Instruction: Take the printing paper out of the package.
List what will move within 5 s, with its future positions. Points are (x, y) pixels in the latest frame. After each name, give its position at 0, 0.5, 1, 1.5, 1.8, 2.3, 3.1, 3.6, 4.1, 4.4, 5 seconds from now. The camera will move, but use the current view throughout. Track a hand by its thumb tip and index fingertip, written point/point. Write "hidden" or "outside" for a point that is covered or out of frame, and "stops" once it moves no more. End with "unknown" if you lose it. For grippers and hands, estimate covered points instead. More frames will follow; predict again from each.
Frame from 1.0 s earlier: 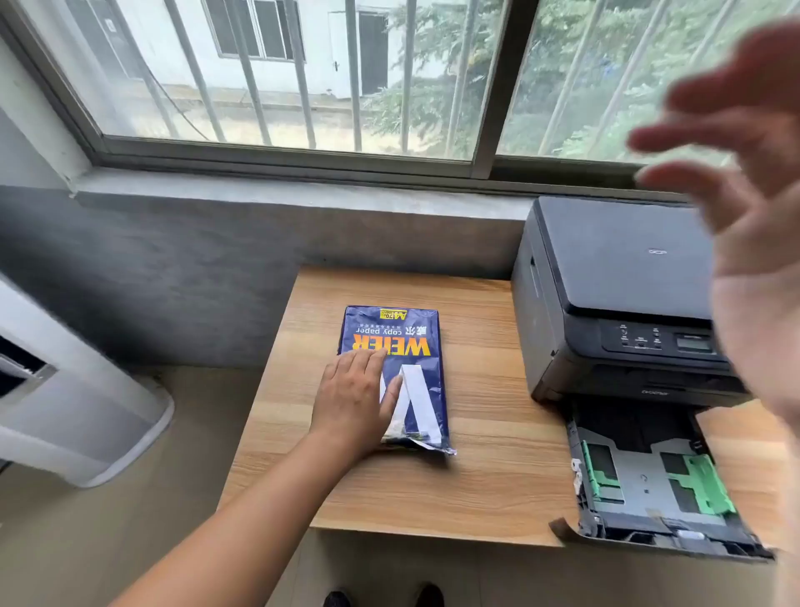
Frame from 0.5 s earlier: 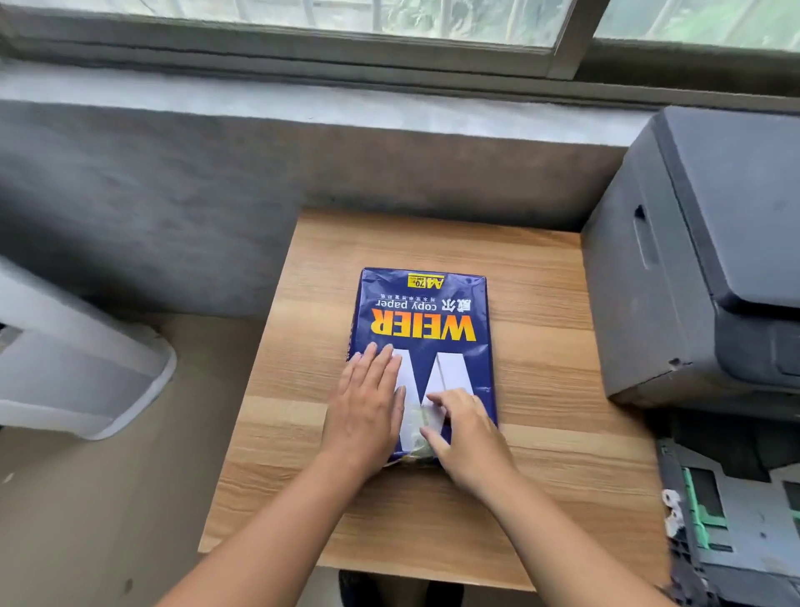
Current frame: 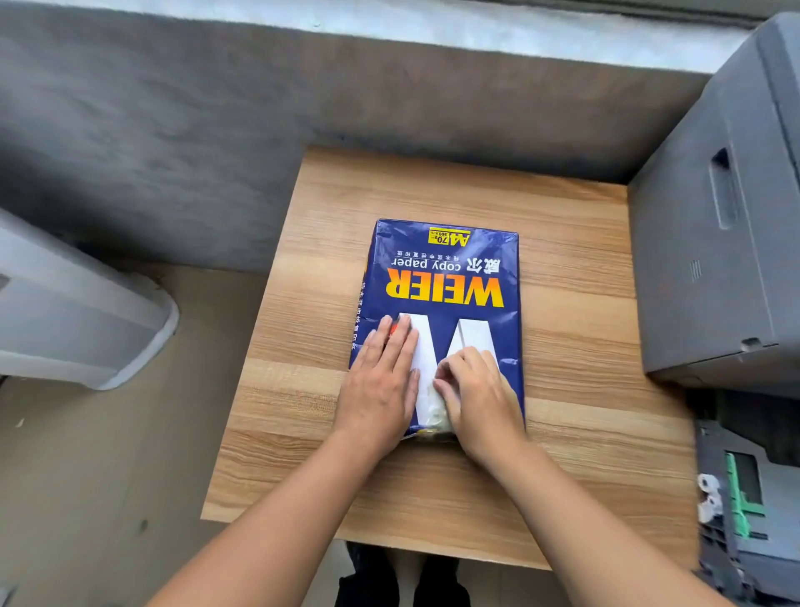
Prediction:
blue copy paper package: (440, 323) (440, 333) (441, 331) (440, 330) (439, 330) (441, 332) (441, 331) (442, 327) (443, 328) (444, 327) (434, 340)
stack of white paper: hidden hidden hidden hidden hidden hidden hidden (447, 471) (448, 528) (442, 536) outside
left hand: (413, 369)/(408, 330) (414, 368)/(408, 329) (416, 369)/(409, 326) (418, 370)/(408, 327) (419, 370)/(409, 326) (416, 369)/(408, 326) (418, 375)/(408, 329) (415, 371)/(407, 329) (414, 375)/(406, 331) (415, 378)/(407, 332) outside/(596, 564)
right hand: (439, 382)/(446, 383) (439, 532)/(438, 533) (505, 450)/(516, 439) (506, 449)/(506, 438) (506, 439)/(507, 439) (501, 466)/(503, 456) (504, 444)/(509, 449) (530, 515)/(527, 497) (518, 546)/(503, 526) (493, 497)/(486, 483) outside

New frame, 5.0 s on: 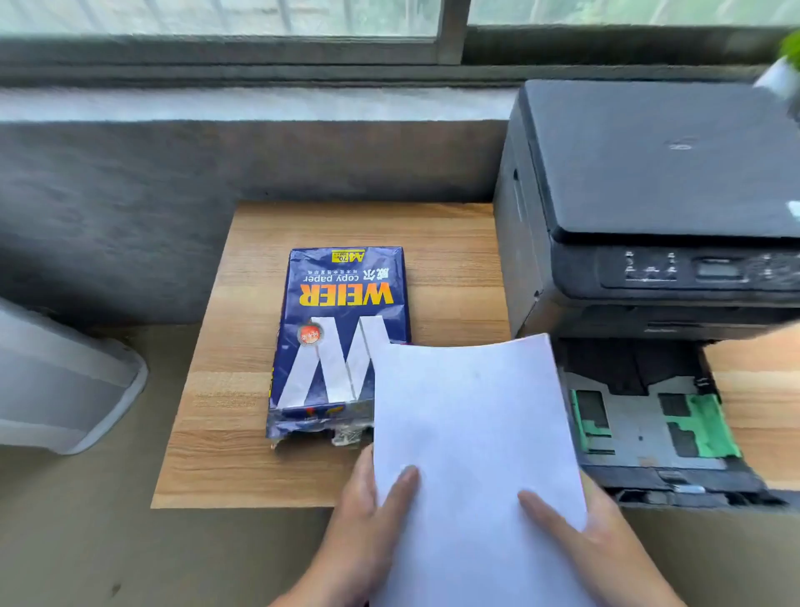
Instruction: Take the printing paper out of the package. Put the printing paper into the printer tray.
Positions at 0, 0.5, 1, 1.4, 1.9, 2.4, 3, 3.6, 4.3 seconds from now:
stack of white paper: (478, 482) (644, 498) (701, 460) (665, 449) (662, 421) (641, 398) stops
printer paper tray: (650, 426) (650, 426) (650, 426) (650, 426) (650, 426) (650, 426) (580, 436) (575, 433) (573, 429)
left hand: (420, 471)/(414, 448) (579, 465)/(535, 408) (648, 424)/(599, 388) (621, 422)/(573, 391) (622, 423)/(580, 388) (615, 431)/(589, 402) (599, 428)/(584, 400) (590, 440)/(587, 412) (612, 439)/(594, 414)
right hand: (524, 491)/(527, 461) (712, 500)/(729, 448) (759, 440)/(752, 394) (718, 431)/(706, 399) (698, 397)/(714, 389) (676, 364)/(689, 362) (716, 421)/(719, 423) (715, 420)/(710, 423) (710, 421)/(710, 425)

